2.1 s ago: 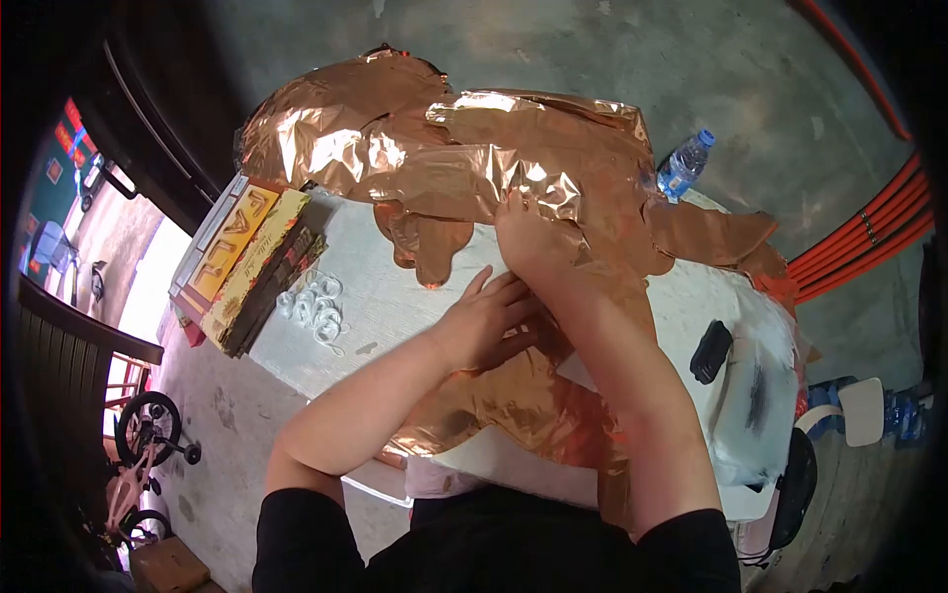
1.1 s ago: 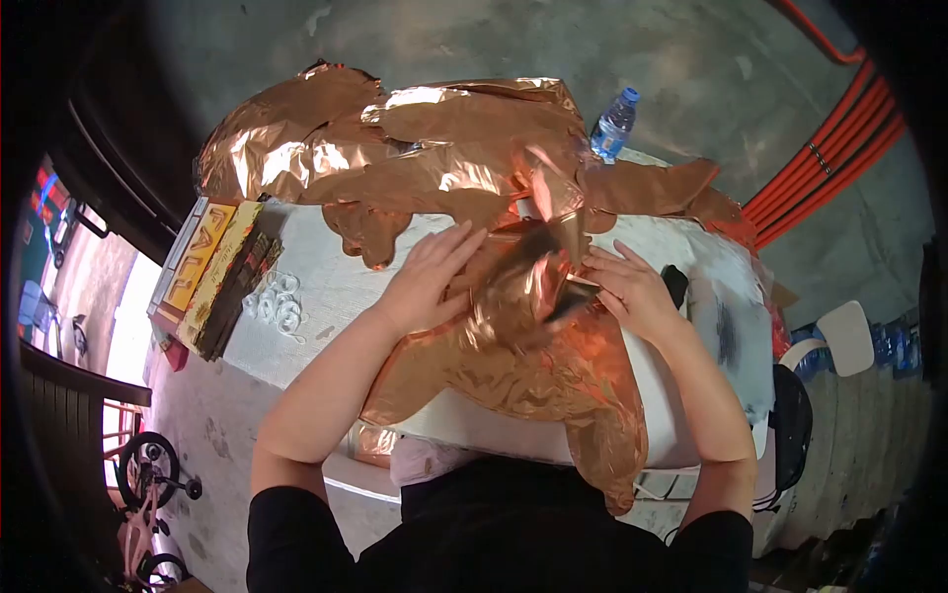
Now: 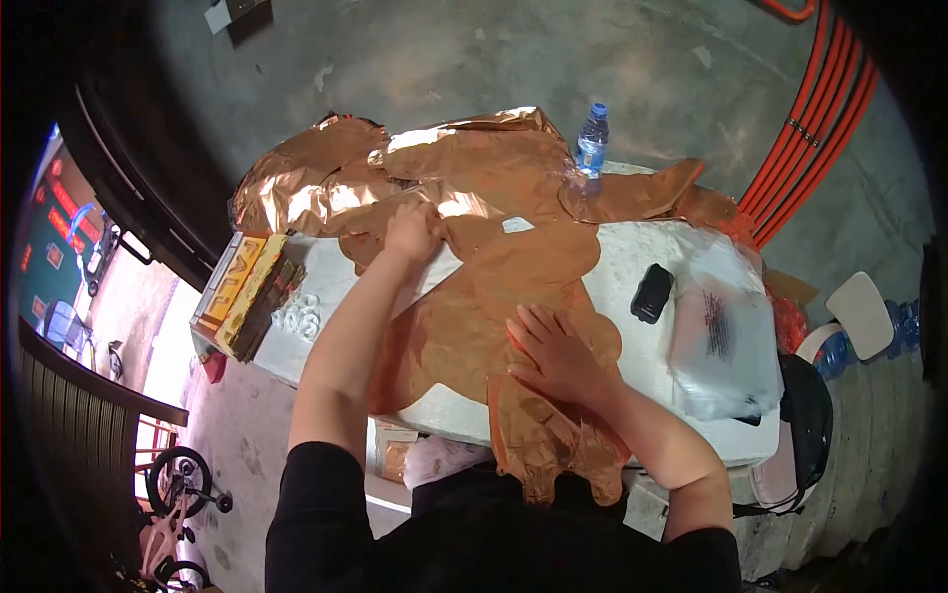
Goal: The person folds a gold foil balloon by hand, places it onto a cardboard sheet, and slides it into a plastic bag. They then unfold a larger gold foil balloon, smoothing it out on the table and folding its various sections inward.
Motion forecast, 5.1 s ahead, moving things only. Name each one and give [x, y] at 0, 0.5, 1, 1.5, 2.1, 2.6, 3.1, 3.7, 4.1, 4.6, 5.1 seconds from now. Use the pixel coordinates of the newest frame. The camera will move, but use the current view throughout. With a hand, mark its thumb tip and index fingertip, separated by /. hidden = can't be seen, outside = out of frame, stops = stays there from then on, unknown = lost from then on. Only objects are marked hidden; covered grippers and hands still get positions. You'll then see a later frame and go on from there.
large gold foil balloon: [504, 289] [499, 278] [511, 263] [514, 266] [518, 287] [509, 296] [508, 302] [508, 306] [515, 299] [540, 294] [528, 289]
left hand: [437, 227]/[434, 216] [422, 206]/[413, 194] [424, 134]/[419, 133] [437, 154]/[426, 134] [473, 313]/[479, 274] [474, 319]/[475, 278] unknown
right hand: [513, 372]/[514, 322] [514, 369]/[511, 322] [513, 369]/[511, 321] [514, 367]/[511, 321] [516, 359]/[521, 310] [507, 371]/[515, 319] [498, 392]/[503, 337] [473, 389]/[492, 332] [471, 391]/[490, 335] [474, 404]/[486, 339] unknown

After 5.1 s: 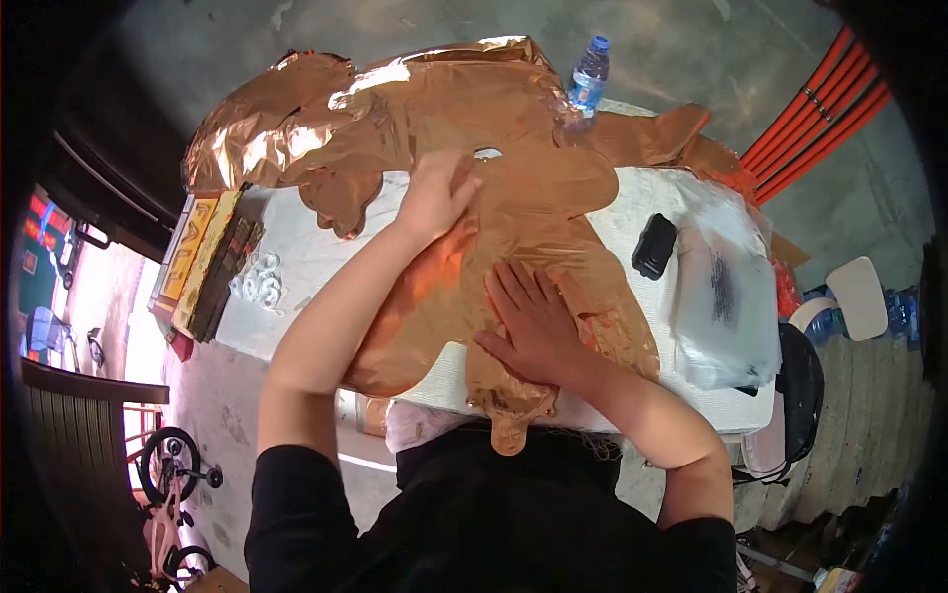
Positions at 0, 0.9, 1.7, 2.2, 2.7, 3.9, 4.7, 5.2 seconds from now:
large gold foil balloon: [518, 237] [498, 246] [505, 249] [497, 249] [507, 247] [512, 226] [518, 224] [523, 226]
left hand: [475, 178]/[468, 161] [431, 315]/[444, 269] unknown

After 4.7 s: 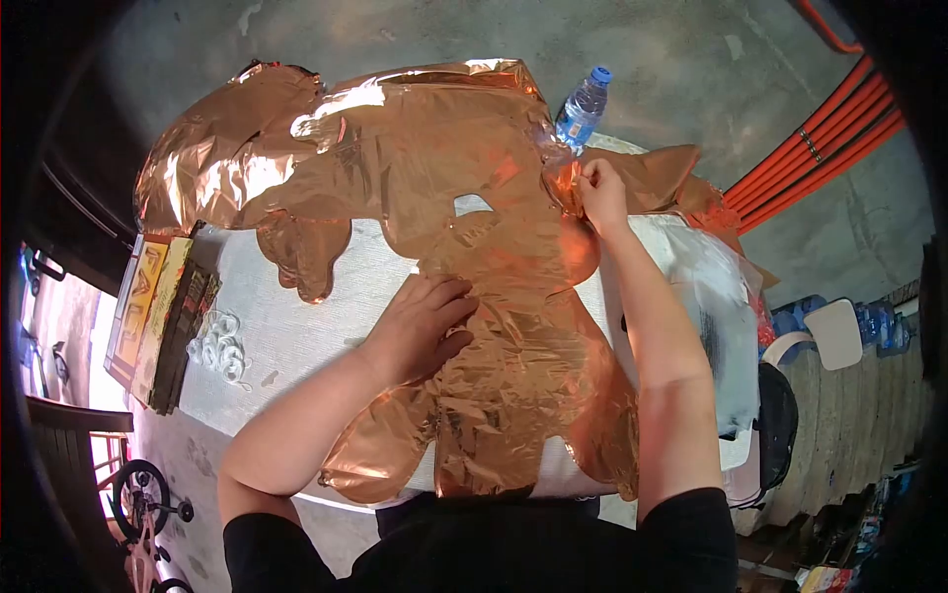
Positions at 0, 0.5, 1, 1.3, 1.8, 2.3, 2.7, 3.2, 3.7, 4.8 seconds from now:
large gold foil balloon: [504, 282] [508, 284] [507, 286] [505, 285] [503, 285] [509, 283] [541, 311] [518, 327] [508, 346] [521, 313]
right hand: [579, 175]/[580, 173] [556, 192]/[565, 194] [568, 177]/[583, 186] [576, 179]/[581, 161] [594, 163]/[593, 163] [805, 108]/[803, 92] unknown

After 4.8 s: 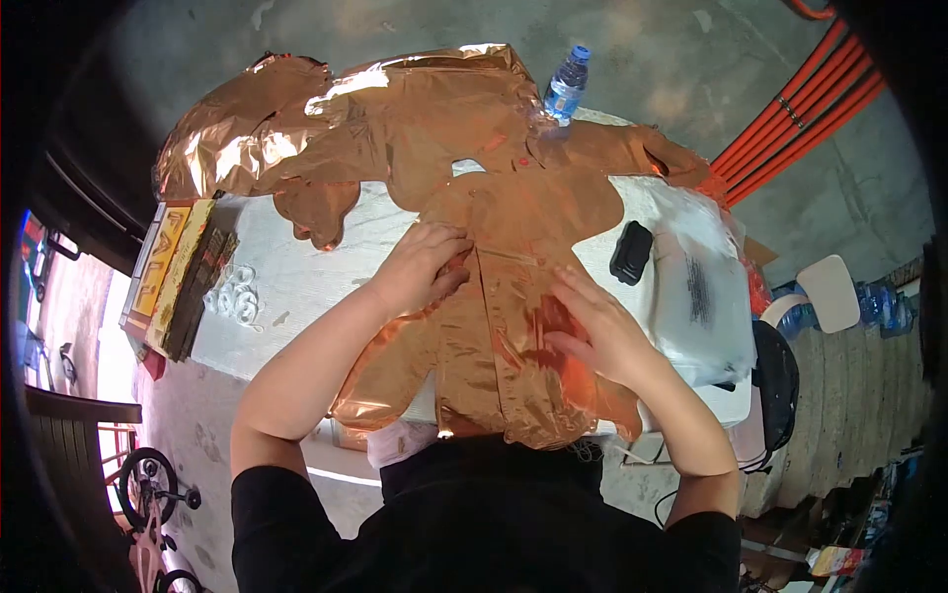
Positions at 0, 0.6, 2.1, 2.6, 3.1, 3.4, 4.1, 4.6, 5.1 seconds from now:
large gold foil balloon: [511, 249] [514, 256] [506, 256] [500, 253] [490, 256] stops
right hand: [555, 336]/[556, 284] [568, 290]/[584, 294] [555, 267]/[556, 268] [539, 268]/[543, 268] [528, 269]/[530, 269] [526, 270]/[529, 272] [529, 273]/[535, 275] stops

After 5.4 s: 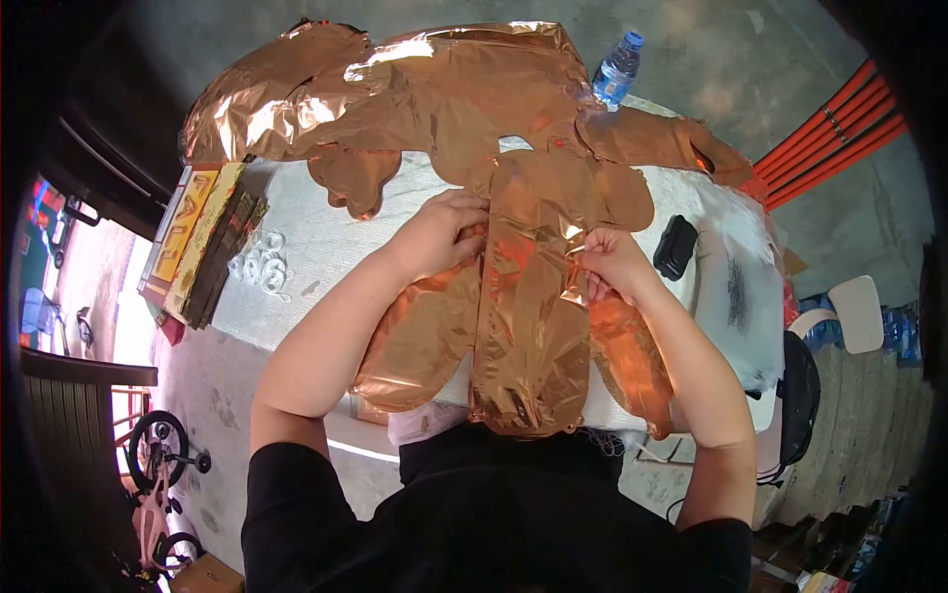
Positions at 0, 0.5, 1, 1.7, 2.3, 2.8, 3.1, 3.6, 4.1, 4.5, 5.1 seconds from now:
large gold foil balloon: [533, 234] [532, 233] [534, 229] [537, 229] [529, 231] [534, 232] [531, 237] [528, 235] [549, 224] [556, 229] [559, 231]
left hand: [480, 240]/[491, 218] [477, 241]/[492, 220] [473, 241]/[484, 211] [494, 257]/[506, 225] [496, 263]/[500, 233] [486, 264]/[497, 219] [472, 284]/[477, 231] [462, 378]/[473, 330] [556, 209]/[567, 201] [559, 219]/[565, 205] [565, 223]/[567, 202]
right hand: [572, 255]/[584, 257] [575, 258]/[588, 259] [571, 255]/[583, 258] [572, 256]/[580, 261] [522, 293]/[530, 237] [515, 297]/[529, 239] [514, 294]/[530, 236] [514, 295]/[530, 237] [513, 296]/[530, 232] [573, 216]/[577, 188] [593, 261]/[594, 242]

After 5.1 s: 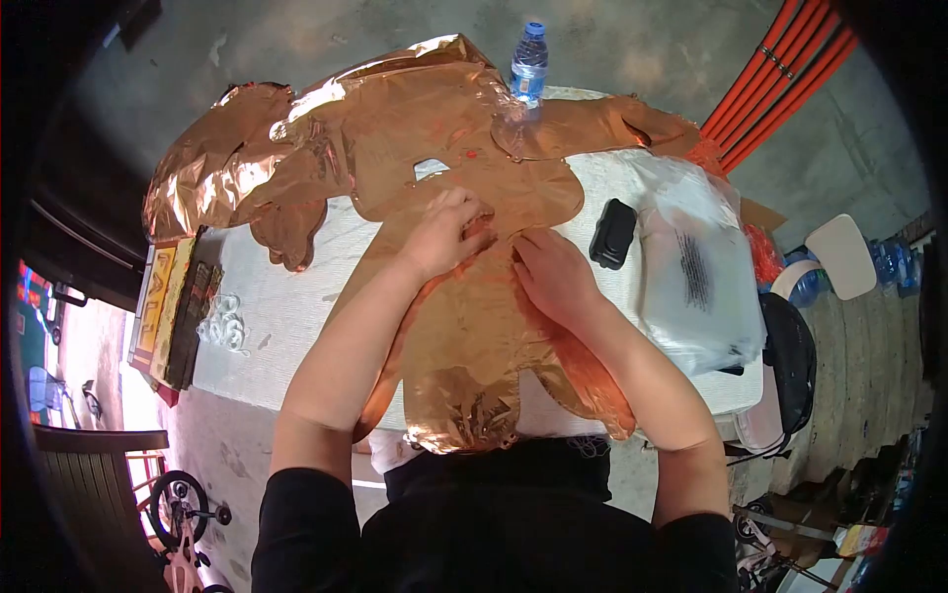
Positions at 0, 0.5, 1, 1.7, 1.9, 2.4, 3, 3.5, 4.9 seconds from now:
right hand: [521, 267]/[519, 248] [521, 266]/[519, 242] [521, 266]/[520, 235] [557, 284]/[560, 263] [570, 313]/[584, 282] [546, 274]/[547, 253] [536, 263]/[530, 240] [534, 257]/[529, 237] [565, 312]/[558, 234]

